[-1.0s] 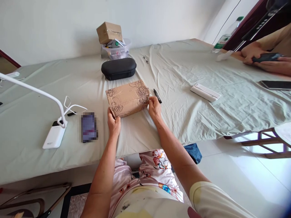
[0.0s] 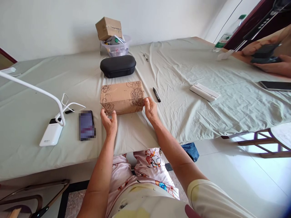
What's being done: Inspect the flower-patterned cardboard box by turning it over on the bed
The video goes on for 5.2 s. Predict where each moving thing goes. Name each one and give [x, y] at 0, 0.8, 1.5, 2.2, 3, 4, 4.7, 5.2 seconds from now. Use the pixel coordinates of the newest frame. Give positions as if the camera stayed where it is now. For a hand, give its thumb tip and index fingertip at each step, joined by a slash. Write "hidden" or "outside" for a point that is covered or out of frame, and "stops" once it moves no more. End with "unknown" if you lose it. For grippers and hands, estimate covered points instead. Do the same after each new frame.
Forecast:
flower-patterned cardboard box: [122, 98] [126, 99] [120, 102] [128, 97] [125, 100] [126, 96] [126, 100] [127, 100]
left hand: [113, 111]/[105, 107] [116, 113]/[103, 105] [112, 111]/[96, 105] [125, 118]/[114, 105] [118, 115]/[119, 118] [115, 116]/[116, 113] [112, 116]/[110, 112] [111, 116]/[109, 112]
right hand: [146, 98]/[144, 105] [138, 102]/[143, 99] [148, 105]/[142, 106] [145, 98]/[140, 110] [142, 101]/[141, 110] [133, 109]/[148, 90] [138, 110]/[139, 99] [139, 113]/[139, 100]

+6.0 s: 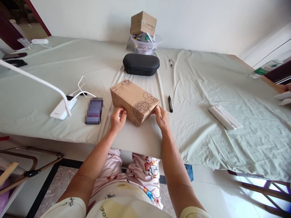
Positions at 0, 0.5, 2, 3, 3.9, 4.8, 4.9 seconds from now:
flower-patterned cardboard box: [134, 102] [137, 97] [138, 98] [141, 99] [148, 100] [139, 98] [138, 99]
left hand: [124, 110]/[123, 110] [127, 110]/[125, 105] [125, 109]/[119, 103] [127, 112]/[121, 104] [133, 116]/[129, 109] [123, 108]/[120, 106] [122, 108]/[119, 106]
right hand: [157, 105]/[151, 110] [138, 120]/[142, 119] [151, 108]/[154, 102] [151, 107]/[165, 95] [158, 105]/[170, 94] [151, 107]/[162, 97] [152, 106]/[162, 97]

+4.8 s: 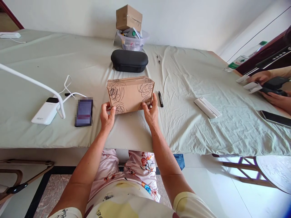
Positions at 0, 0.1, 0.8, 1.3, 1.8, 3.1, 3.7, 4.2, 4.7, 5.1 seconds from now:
flower-patterned cardboard box: [130, 95] [130, 96] [130, 95] [129, 97] [127, 98] [125, 97] [128, 93] [128, 93] [118, 98] [126, 94]
left hand: [115, 106]/[111, 104] [114, 106]/[111, 104] [115, 107]/[110, 100] [114, 107]/[107, 100] [120, 111]/[102, 98] [114, 110]/[98, 100] [114, 106]/[107, 100] [116, 107]/[104, 99] [113, 113]/[103, 95] [118, 112]/[113, 98]
right hand: [143, 103]/[152, 92] [144, 102]/[152, 92] [148, 102]/[151, 94] [148, 103]/[152, 94] [140, 110]/[152, 93] [147, 106]/[152, 96] [144, 104]/[151, 93] [139, 106]/[143, 99] [148, 102]/[144, 101] [146, 106]/[138, 110]

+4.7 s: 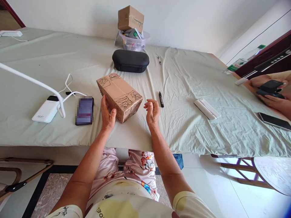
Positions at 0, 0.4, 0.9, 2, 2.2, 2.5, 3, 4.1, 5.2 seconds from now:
flower-patterned cardboard box: [119, 97] [128, 93] [130, 95] [130, 99] [131, 97] [133, 95] [132, 97] [124, 92] [128, 95]
left hand: [115, 112]/[105, 94] [119, 111]/[114, 97] [115, 107]/[108, 101] [104, 107]/[111, 97] unknown
right hand: [149, 102]/[145, 101] [148, 105]/[139, 110] [138, 104]/[136, 110] [158, 101]/[153, 96] [160, 102]/[157, 93] [162, 101]/[159, 92] [153, 101]/[154, 98] [141, 105]/[138, 101] [143, 104]/[145, 107]

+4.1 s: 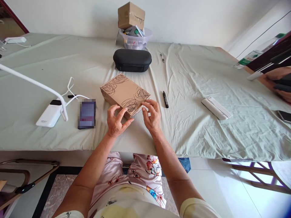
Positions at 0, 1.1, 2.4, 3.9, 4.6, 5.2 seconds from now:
left hand: [132, 118]/[127, 108] [117, 112]/[117, 104] [128, 114]/[118, 107] [121, 110]/[116, 104] [117, 110]/[116, 102] [123, 111]/[113, 105]
right hand: [143, 108]/[140, 103] [146, 106]/[148, 109] [133, 112]/[142, 103] [138, 109]/[141, 104] [147, 106]/[143, 103] [136, 111]/[140, 105]

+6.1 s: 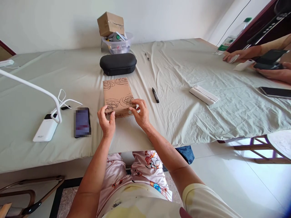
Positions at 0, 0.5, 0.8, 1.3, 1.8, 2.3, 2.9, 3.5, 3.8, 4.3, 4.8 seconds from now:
black marker pen: [155, 95] [155, 95] [155, 95] [155, 95] [154, 96] [152, 98] [136, 110] [154, 99] [147, 96] [150, 99] [151, 100]
left hand: [113, 112]/[106, 106] [110, 112]/[105, 104] [114, 113]/[108, 106] [113, 115]/[108, 106] [111, 114]/[109, 110] [107, 112]/[105, 113] [106, 111]/[105, 112] [106, 112]/[104, 112] [106, 114]/[106, 113] [105, 114]/[102, 108] [89, 124]/[77, 126]
right hand: [129, 107]/[131, 103] [134, 104]/[134, 100] [133, 106]/[132, 99] [132, 106]/[132, 99] [151, 99]/[153, 93] [151, 99]/[152, 97] [133, 113]/[134, 110] [153, 103]/[150, 98] [143, 100]/[145, 95] [145, 105]/[150, 98] [135, 110]/[137, 98]

